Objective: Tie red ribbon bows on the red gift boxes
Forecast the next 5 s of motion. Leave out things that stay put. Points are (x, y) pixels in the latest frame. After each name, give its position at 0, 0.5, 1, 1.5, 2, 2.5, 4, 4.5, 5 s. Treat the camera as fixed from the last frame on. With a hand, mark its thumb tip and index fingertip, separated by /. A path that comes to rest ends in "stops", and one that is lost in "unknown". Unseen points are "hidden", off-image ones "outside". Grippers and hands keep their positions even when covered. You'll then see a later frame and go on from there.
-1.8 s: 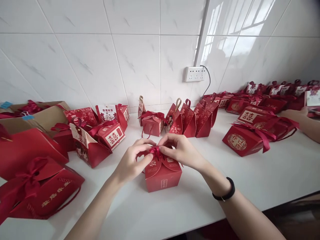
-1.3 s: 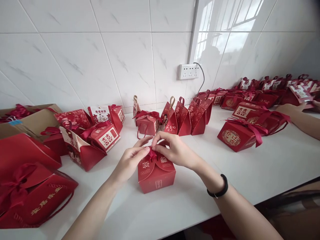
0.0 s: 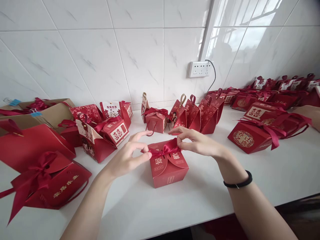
red square gift box with petal flaps and ribbon bow: (168, 164) (169, 165) (167, 166) (167, 166) (168, 167) (169, 169) (171, 169) stops
left hand: (151, 153)/(145, 162) (149, 158)/(144, 165) (151, 156)/(146, 164) (151, 156)/(147, 167) (154, 160)/(150, 169) (155, 162)/(151, 170) (154, 158)/(147, 167) (155, 156)/(152, 152) (165, 163)/(172, 155)
right hand: (180, 146)/(182, 151) (182, 145)/(187, 151) (174, 148)/(179, 151) (176, 151)/(182, 152) (172, 131)/(174, 138) (162, 146)/(166, 152) (164, 134)/(173, 140) (163, 135)/(166, 134) (175, 129)/(187, 144)

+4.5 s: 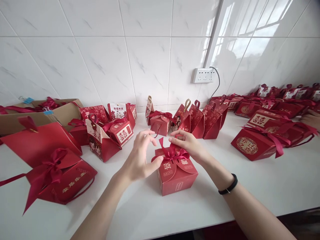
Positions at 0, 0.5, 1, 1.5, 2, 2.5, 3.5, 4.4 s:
left hand: (160, 157)/(157, 153) (169, 164)/(176, 157) (169, 165)/(175, 157) (161, 164)/(150, 169) (159, 163)/(148, 173) (158, 166)/(144, 172) (167, 148)/(168, 148) (164, 147)/(163, 151)
right hand: (168, 138)/(170, 136) (180, 132)/(191, 147) (179, 152)/(193, 160) (181, 155)/(194, 160) (183, 158)/(194, 160) (187, 161)/(196, 164) (181, 150)/(184, 152) (171, 145)/(174, 149)

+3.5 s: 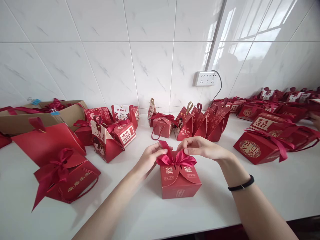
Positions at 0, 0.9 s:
right hand: (184, 152)/(187, 154) (174, 147)/(177, 150)

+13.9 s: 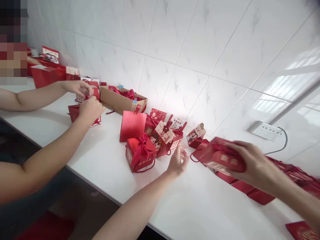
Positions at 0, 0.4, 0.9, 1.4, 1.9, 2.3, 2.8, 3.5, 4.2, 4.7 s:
small red gift box with gold characters and ribbon: (223, 157) (195, 159) (200, 161) (204, 165) (206, 163) (200, 161) (202, 159) (203, 158) (200, 154) (204, 165)
left hand: (187, 155)/(186, 148) (191, 158)/(186, 141) (194, 159)/(190, 145) (201, 168)/(198, 148) (200, 168)/(197, 147) (198, 166)/(194, 146) (199, 165)/(195, 147) (201, 163)/(195, 147) (192, 151)/(186, 148) unknown
right hand: (226, 158)/(225, 143) (196, 169)/(199, 150) (219, 165)/(210, 162) (218, 168)/(216, 176) (227, 170)/(229, 178) (262, 167)/(259, 181) (232, 177)/(227, 186) (210, 175)/(212, 178) (220, 164)/(216, 161) (215, 165)/(212, 155)

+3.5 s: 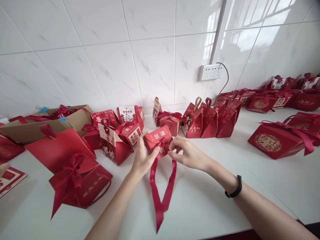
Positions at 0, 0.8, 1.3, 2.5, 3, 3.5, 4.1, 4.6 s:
small red gift box with gold characters and ribbon: (158, 141) (155, 139) (162, 149) (161, 150) stops
left hand: (159, 148)/(149, 134) (146, 141)/(143, 140) unknown
right hand: (171, 154)/(172, 157) (172, 139)/(172, 136) (169, 142)/(168, 132) (169, 159)/(164, 136) (169, 158)/(164, 135) (171, 158)/(164, 135) (168, 158)/(163, 135) (167, 158)/(163, 135)

